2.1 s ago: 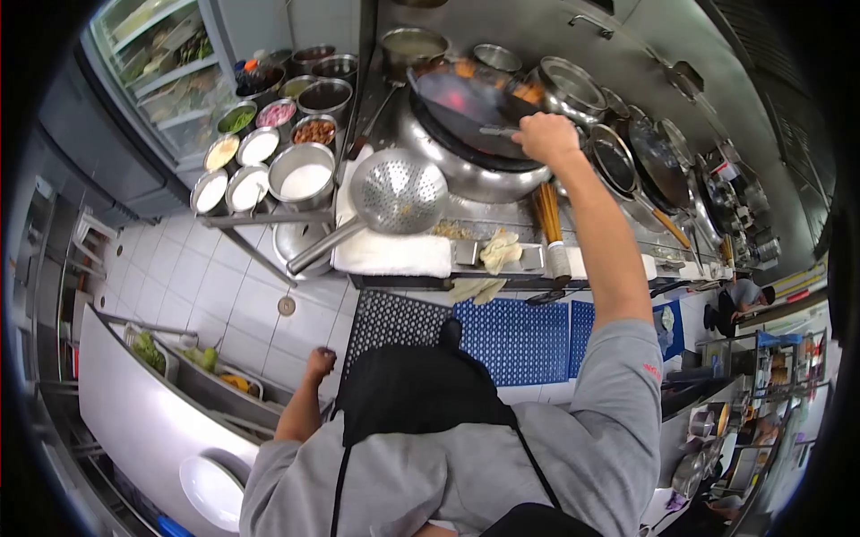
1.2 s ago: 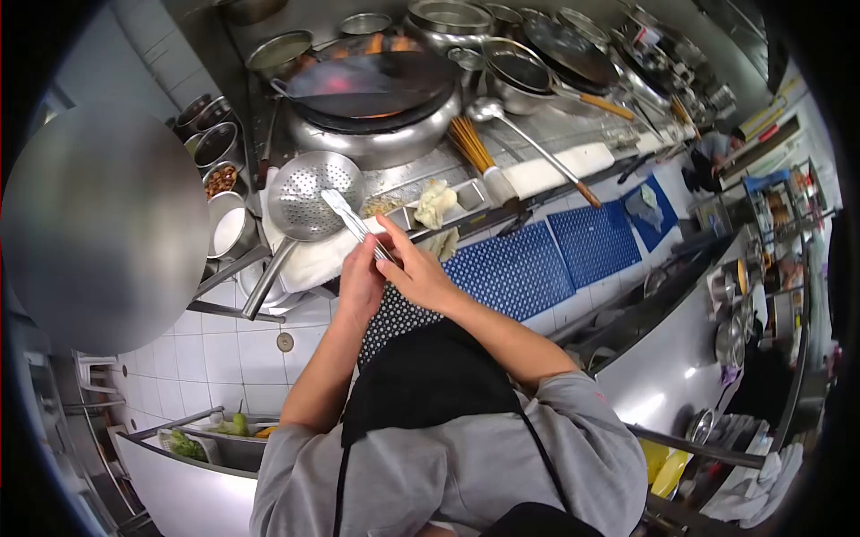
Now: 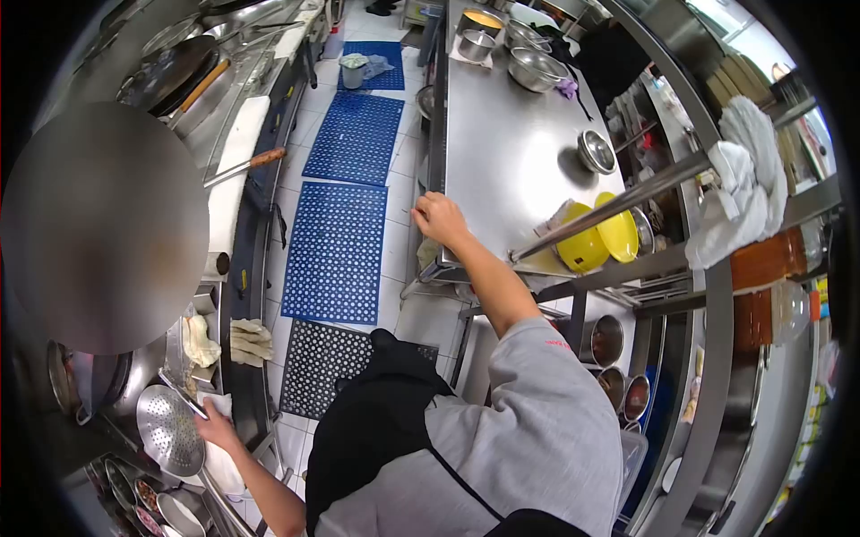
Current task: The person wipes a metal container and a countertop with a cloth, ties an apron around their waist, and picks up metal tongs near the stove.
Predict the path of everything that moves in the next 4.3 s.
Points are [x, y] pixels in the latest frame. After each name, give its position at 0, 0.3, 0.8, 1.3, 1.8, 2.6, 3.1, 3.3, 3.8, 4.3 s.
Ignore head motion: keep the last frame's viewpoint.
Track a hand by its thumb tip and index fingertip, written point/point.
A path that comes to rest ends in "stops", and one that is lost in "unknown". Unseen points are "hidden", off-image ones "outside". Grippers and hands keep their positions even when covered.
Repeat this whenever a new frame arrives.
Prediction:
metal tongs: [184, 395] [182, 394] [178, 403] [186, 410] stops
left hand: [204, 398]/[208, 410] [204, 398]/[211, 409] [204, 405]/[210, 414] [202, 405]/[212, 417] [204, 407]/[213, 416] [203, 407]/[211, 416] [201, 408]/[208, 415] [199, 406]/[209, 415] [197, 405]/[210, 413] [190, 413]/[208, 415]
right hand: [417, 212]/[423, 212] [417, 211]/[424, 212] [419, 190]/[426, 186] [419, 188]/[427, 187] [420, 188]/[428, 188] stops

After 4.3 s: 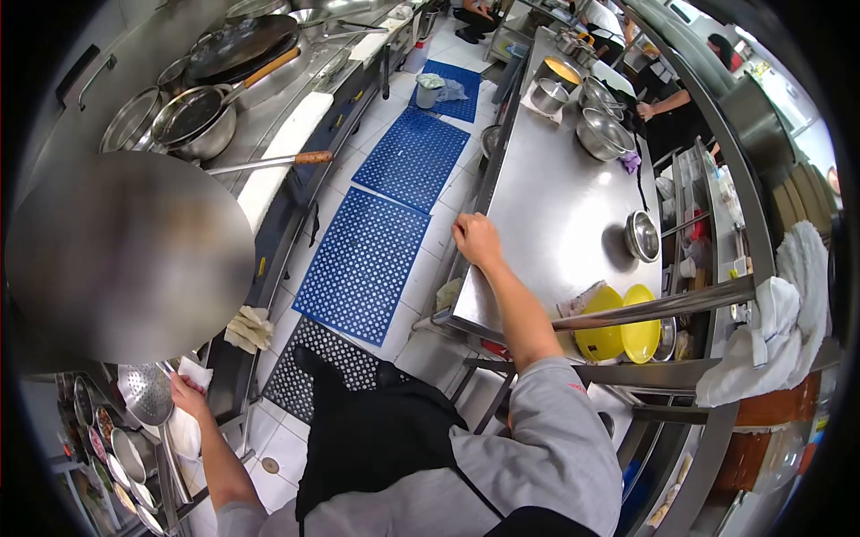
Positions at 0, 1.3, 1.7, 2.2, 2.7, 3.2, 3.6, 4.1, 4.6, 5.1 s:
left hand: [169, 372]/[186, 380] [170, 374]/[186, 381] [183, 372]/[185, 378] stops

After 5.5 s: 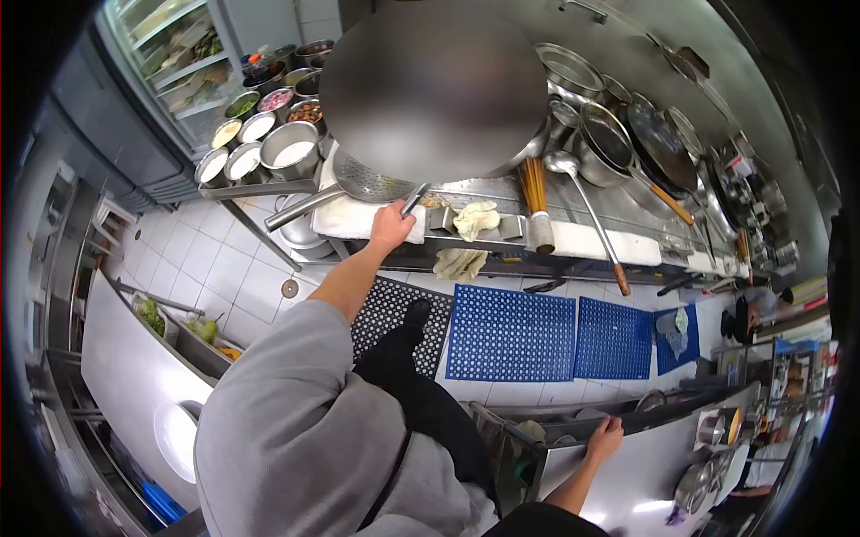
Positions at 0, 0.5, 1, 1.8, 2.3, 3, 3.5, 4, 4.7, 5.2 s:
metal tongs: [414, 200] [416, 186] [421, 202] [451, 226] [449, 206] [433, 213] [470, 205] [472, 219] [436, 208] [499, 214]
left hand: [408, 216]/[402, 215] [408, 213]/[403, 213] [423, 213]/[427, 224] [455, 239]/[464, 242] [445, 239]/[438, 242] [434, 241]/[416, 243] [461, 246]/[453, 235] [453, 241]/[478, 262] [427, 226]/[433, 239] [486, 238]/[487, 250]

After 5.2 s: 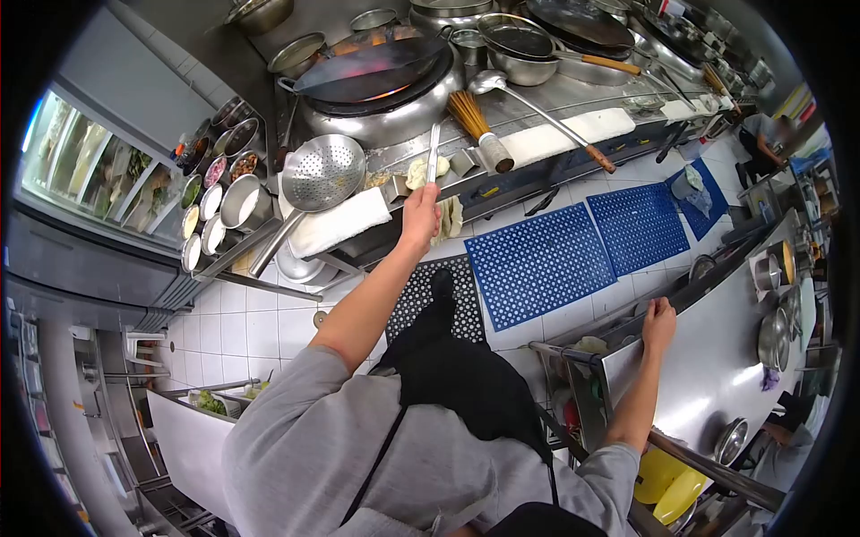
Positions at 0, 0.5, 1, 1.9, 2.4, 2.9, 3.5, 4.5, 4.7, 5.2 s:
metal tongs: [433, 157] [471, 168] [399, 164] [449, 167] [368, 162] [378, 199] [373, 200] [349, 213] [338, 201] [312, 201]
left hand: [431, 184]/[442, 194] [466, 184]/[474, 199] [399, 186]/[422, 183] [450, 187]/[452, 206] [379, 191]/[394, 193] [373, 212]/[394, 222] [365, 210]/[389, 218] [348, 240]/[361, 249] [334, 224]/[351, 230] [311, 216]/[330, 225]

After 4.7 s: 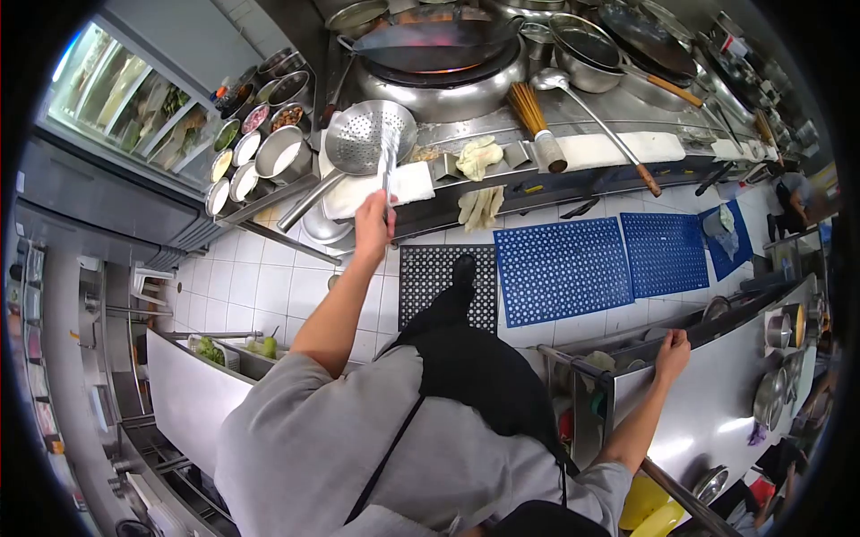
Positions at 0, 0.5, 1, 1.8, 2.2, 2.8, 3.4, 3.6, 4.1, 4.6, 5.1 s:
metal tongs: [387, 168] [358, 163] [369, 172] [420, 167] [423, 155] [430, 161] [383, 154] [372, 165] [356, 96] [351, 39] [367, 42]
left hand: [379, 191]/[395, 200] [354, 178]/[372, 191] [369, 191]/[383, 202] [406, 188]/[429, 207] [397, 176]/[428, 210] [405, 179]/[431, 216] [395, 167]/[404, 175] [386, 182]/[390, 188] [359, 124]/[356, 128] [327, 47]/[325, 32] [347, 35]/[351, 30]

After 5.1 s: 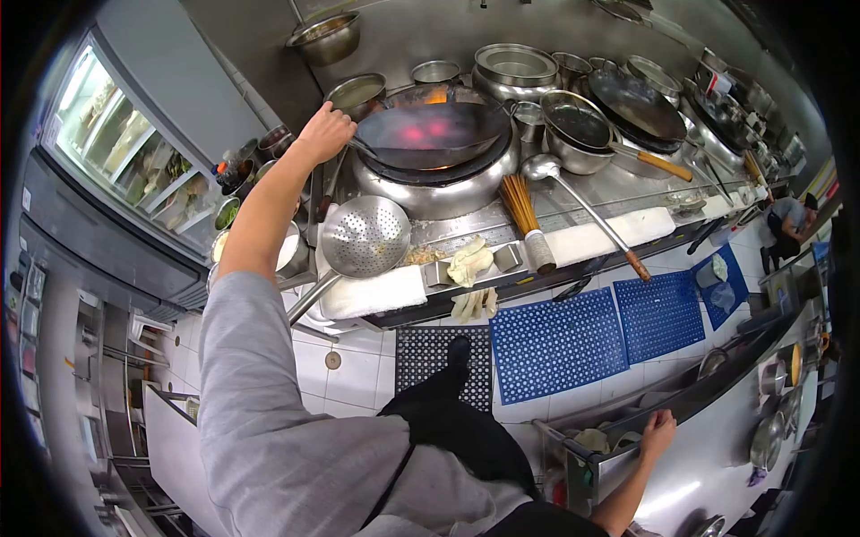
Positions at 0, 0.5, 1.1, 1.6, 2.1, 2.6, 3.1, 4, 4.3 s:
metal tongs: [360, 144] [394, 146] [388, 106] [410, 284] [404, 289] [405, 287] [403, 274] stops
left hand: [340, 135]/[344, 129] [370, 132]/[371, 126] [357, 117]/[346, 106] [400, 292]/[409, 308] [396, 299]/[406, 311] [389, 303]/[405, 314] [390, 298]/[394, 311] [387, 286]/[394, 301] [388, 286]/[393, 301]

